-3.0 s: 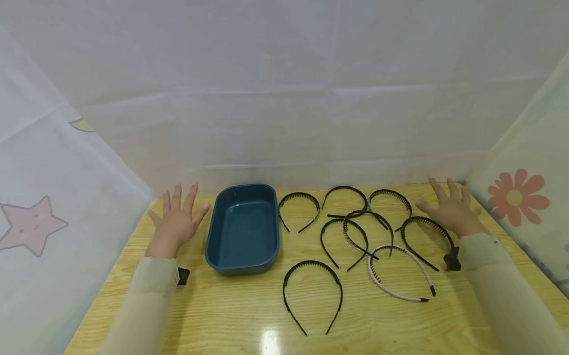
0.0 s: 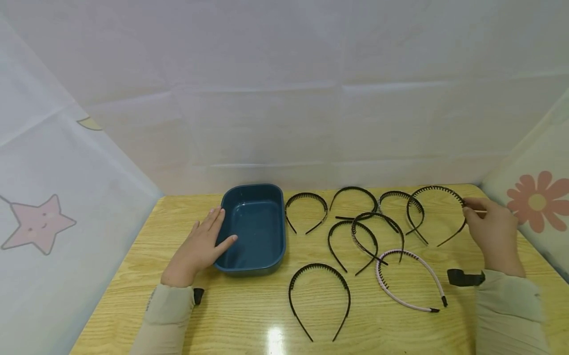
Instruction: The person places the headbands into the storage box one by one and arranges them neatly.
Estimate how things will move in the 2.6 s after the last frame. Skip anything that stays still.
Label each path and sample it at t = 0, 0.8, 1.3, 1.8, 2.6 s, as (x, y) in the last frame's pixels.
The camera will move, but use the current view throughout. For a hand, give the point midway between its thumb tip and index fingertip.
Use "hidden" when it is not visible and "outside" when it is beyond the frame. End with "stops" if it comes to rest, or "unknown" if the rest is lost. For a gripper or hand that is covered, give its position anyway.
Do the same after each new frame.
black toothed headband: (437, 212) (416, 198) (394, 194) (367, 198) (329, 196)
right hand: (458, 203) (436, 199) (412, 198) (385, 202) (348, 196)

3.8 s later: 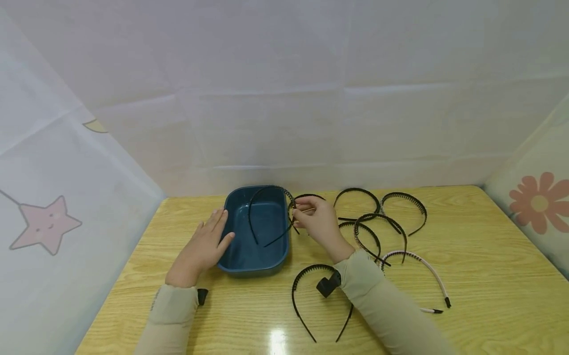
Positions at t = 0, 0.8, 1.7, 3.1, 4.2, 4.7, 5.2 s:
black toothed headband: (272, 213) (257, 229) (257, 243) stops
right hand: (285, 207) (263, 217) (260, 222) (340, 207) (395, 218) (391, 224) (390, 224)

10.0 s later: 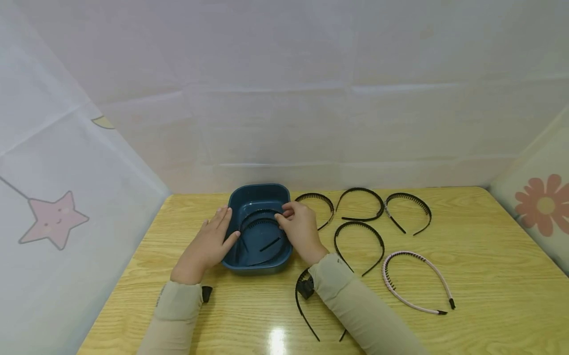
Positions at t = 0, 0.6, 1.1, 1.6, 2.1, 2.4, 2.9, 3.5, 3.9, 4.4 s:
right hand: (270, 212) (277, 216) (309, 208) (345, 204) (377, 202) (396, 199) (420, 203) (426, 217) (421, 222) (421, 218)

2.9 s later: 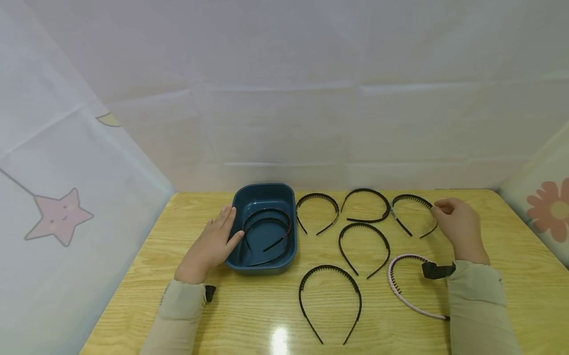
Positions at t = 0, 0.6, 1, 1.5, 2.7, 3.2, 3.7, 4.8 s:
black headband with silver decorations: (414, 214) (415, 215) (415, 214) (416, 213) (415, 204) (406, 199) (392, 196) (359, 191)
right hand: (427, 205) (433, 220) (427, 224) (428, 220) (427, 207) (419, 202) (405, 200) (370, 200)

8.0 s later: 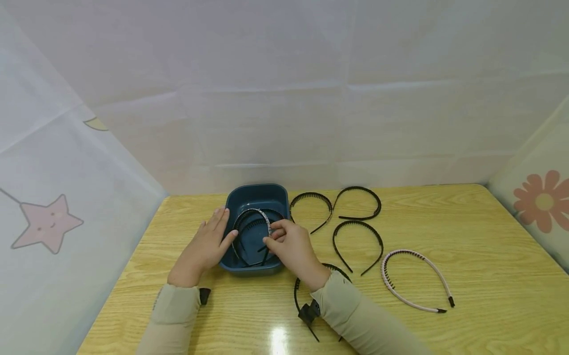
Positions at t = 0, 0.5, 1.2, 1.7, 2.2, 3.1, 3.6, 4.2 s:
pink headband: (417, 281) (417, 281) (417, 281) (417, 281) (417, 281) (415, 280) (404, 271) (385, 260)
right hand: (259, 234) (270, 229) (321, 228) (361, 235) (380, 253) (383, 256) (381, 243) (377, 231)

